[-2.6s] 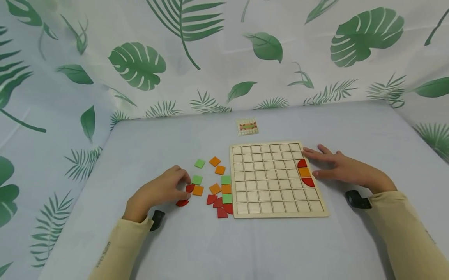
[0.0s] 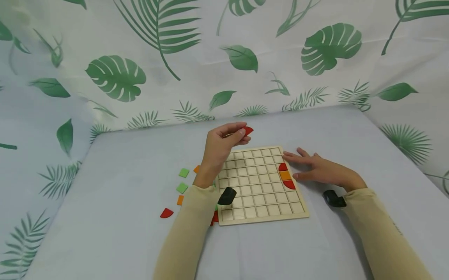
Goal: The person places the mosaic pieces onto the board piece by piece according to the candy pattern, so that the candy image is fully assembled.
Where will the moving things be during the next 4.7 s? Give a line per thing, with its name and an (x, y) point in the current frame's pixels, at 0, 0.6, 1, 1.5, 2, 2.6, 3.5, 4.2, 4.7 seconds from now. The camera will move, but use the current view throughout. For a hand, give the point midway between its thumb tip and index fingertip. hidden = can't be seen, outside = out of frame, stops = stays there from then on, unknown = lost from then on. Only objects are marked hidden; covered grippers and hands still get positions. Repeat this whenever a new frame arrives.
red quarter-circle tile: (248, 131) (271, 146) (272, 159) (272, 166) stops
left hand: (253, 129) (275, 144) (278, 155) (278, 162) (279, 165) (278, 160) (221, 136) (197, 164) (191, 169)

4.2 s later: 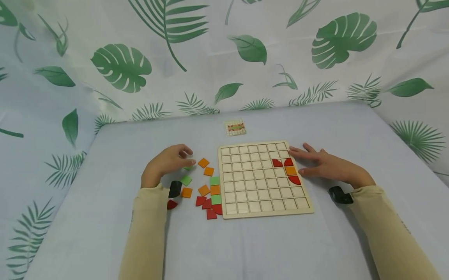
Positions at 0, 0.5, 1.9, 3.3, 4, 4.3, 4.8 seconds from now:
green square tile: (189, 167) (187, 163) (236, 144) (279, 166) (281, 171) stops
left hand: (202, 158) (196, 163) (242, 142) (284, 162) (287, 167) stops

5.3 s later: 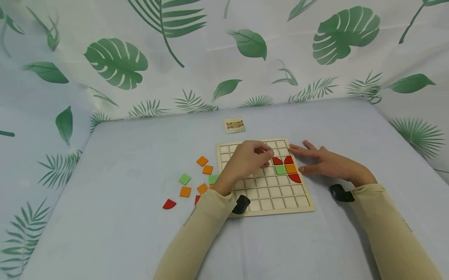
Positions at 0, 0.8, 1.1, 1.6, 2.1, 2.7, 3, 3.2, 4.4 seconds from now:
red quarter-circle tile: (169, 204) (169, 204) (169, 204) (169, 204) (170, 202) (169, 198) (166, 188) (169, 177) (228, 123)
left hand: (280, 153) (222, 123) (205, 133) (191, 170) (182, 201) (178, 201) (176, 191) (179, 180) (236, 124)

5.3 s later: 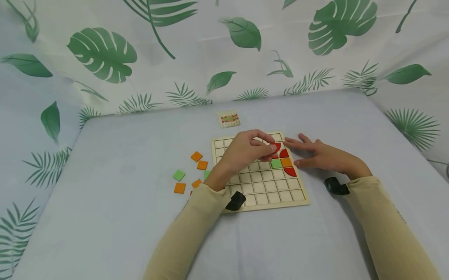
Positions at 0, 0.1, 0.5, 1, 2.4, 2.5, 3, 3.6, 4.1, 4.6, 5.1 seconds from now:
red quarter-circle tile: (276, 147) (277, 152) (279, 167) (279, 172) stops
orange square tile: (196, 156) (196, 156) (196, 156) (196, 156) (196, 156) (196, 156) (196, 156) (196, 156) (195, 153) (191, 148) (198, 145)
left hand: (282, 145) (283, 150) (285, 165) (286, 171) (286, 171) (285, 168) (247, 139) (205, 152) (203, 153) (202, 151) (207, 141)

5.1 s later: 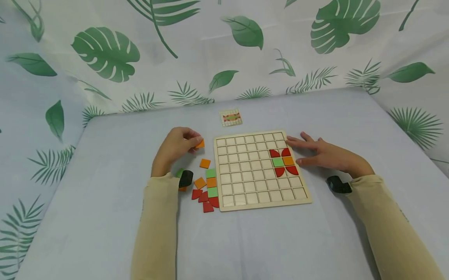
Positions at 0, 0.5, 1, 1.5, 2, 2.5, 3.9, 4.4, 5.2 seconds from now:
orange square tile: (200, 144) (224, 136) (253, 138) (261, 149) (264, 153) stops
left hand: (209, 140) (231, 133) (257, 135) (267, 146) (269, 150) (270, 150) (262, 136) (220, 110) (194, 146)

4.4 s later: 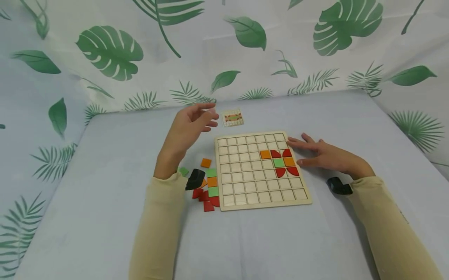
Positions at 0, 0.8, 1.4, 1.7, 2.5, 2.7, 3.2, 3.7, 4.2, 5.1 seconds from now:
green square tile: (184, 171) (184, 171) (184, 170) (184, 164) (199, 142) (208, 143) (228, 144) (248, 141) (262, 149) (269, 166)
left hand: (222, 109) (196, 145) (190, 171) (191, 167) (207, 140) (216, 141) (233, 143) (253, 140) (266, 147) (274, 162)

